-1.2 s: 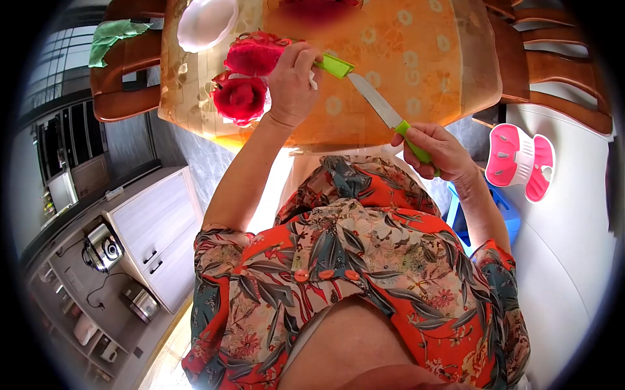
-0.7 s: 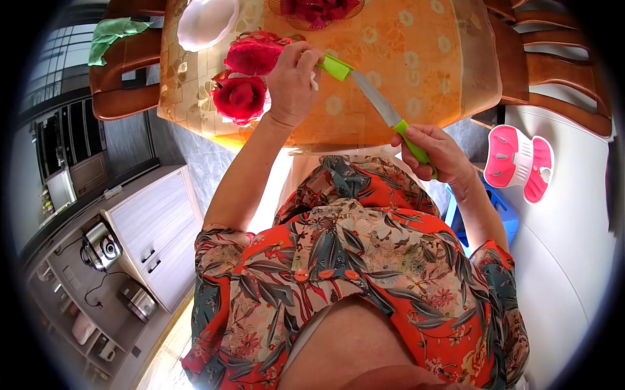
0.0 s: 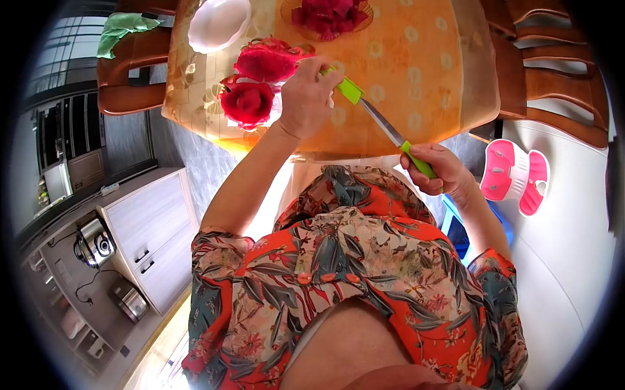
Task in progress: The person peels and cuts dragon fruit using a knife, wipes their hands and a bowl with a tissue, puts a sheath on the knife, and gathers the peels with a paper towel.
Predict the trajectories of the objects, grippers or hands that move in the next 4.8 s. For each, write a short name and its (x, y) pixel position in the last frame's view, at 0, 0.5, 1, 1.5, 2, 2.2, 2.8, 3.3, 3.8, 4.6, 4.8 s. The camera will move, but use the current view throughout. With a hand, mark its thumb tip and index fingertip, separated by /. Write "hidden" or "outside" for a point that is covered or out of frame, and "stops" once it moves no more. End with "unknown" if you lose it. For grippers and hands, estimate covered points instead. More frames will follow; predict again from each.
knife with green handle: (400, 142) (384, 132) (409, 101) (340, 62) hidden hidden hidden hidden hidden hidden hidden
green knife sheath: (344, 86) (363, 109) (384, 82) (320, 57) stops
crumpled white tissue: hidden hidden (216, 139) (201, 119) (228, 108) (237, 97) (200, 107) (269, 110) (241, 106) (245, 105) (249, 106)
red dragon fruit peels: (256, 83) (256, 83) (256, 83) (256, 83) (262, 70) (262, 65) (269, 70) (264, 72) (262, 72) (267, 71) (267, 72)
left hand: (325, 90)/(338, 81) (350, 112)/(357, 101) (230, 121)/(228, 117) (204, 113)/(208, 105) (233, 100)/(239, 89) (238, 89)/(245, 79) (209, 110)/(206, 92) (266, 121)/(272, 113) (244, 113)/(231, 100) (250, 107)/(243, 101) (256, 107)/(250, 100)
right hand: (414, 145)/(405, 166) (395, 133)/(388, 152) (415, 104)/(415, 112) (280, 18)/(277, 13) (270, 56)/(272, 46) (260, 51)/(270, 44) (267, 71)/(277, 50) (260, 72)/(271, 52) (260, 73)/(270, 53) (263, 75)/(265, 39) (265, 76)/(267, 39)

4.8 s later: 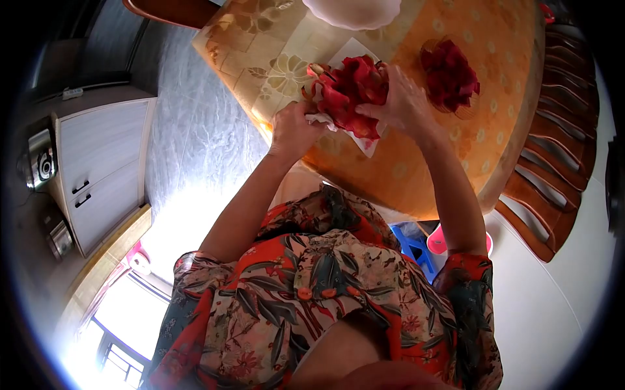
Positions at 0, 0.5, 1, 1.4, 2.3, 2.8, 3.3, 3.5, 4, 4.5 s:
crumpled white tissue: (318, 119) (324, 112) (358, 142) (424, 309) (370, 103) (352, 96) (352, 96) (352, 96) (350, 81) (354, 91)
red dragon fruit peels: (352, 93) (357, 91) (357, 88) (344, 101) (357, 96) (356, 103) (356, 101) (355, 97) (340, 85) (314, 71)
left hand: (326, 124)/(318, 109) (327, 118)/(325, 115) (359, 150)/(358, 131) (375, 340)/(370, 331) (359, 128)/(364, 105) (318, 127)/(305, 111) (327, 120)/(323, 112) (331, 120)/(329, 106) (322, 93)/(330, 89) (347, 86)/(342, 79)
right hand: (364, 109)/(384, 70) (366, 108)/(384, 74) (369, 110)/(388, 78) (370, 111)/(389, 78) (380, 104)/(390, 83) (382, 87)/(398, 81) (379, 87)/(382, 88) (368, 90)/(373, 87) (357, 92)/(372, 84) (340, 114)/(364, 87)

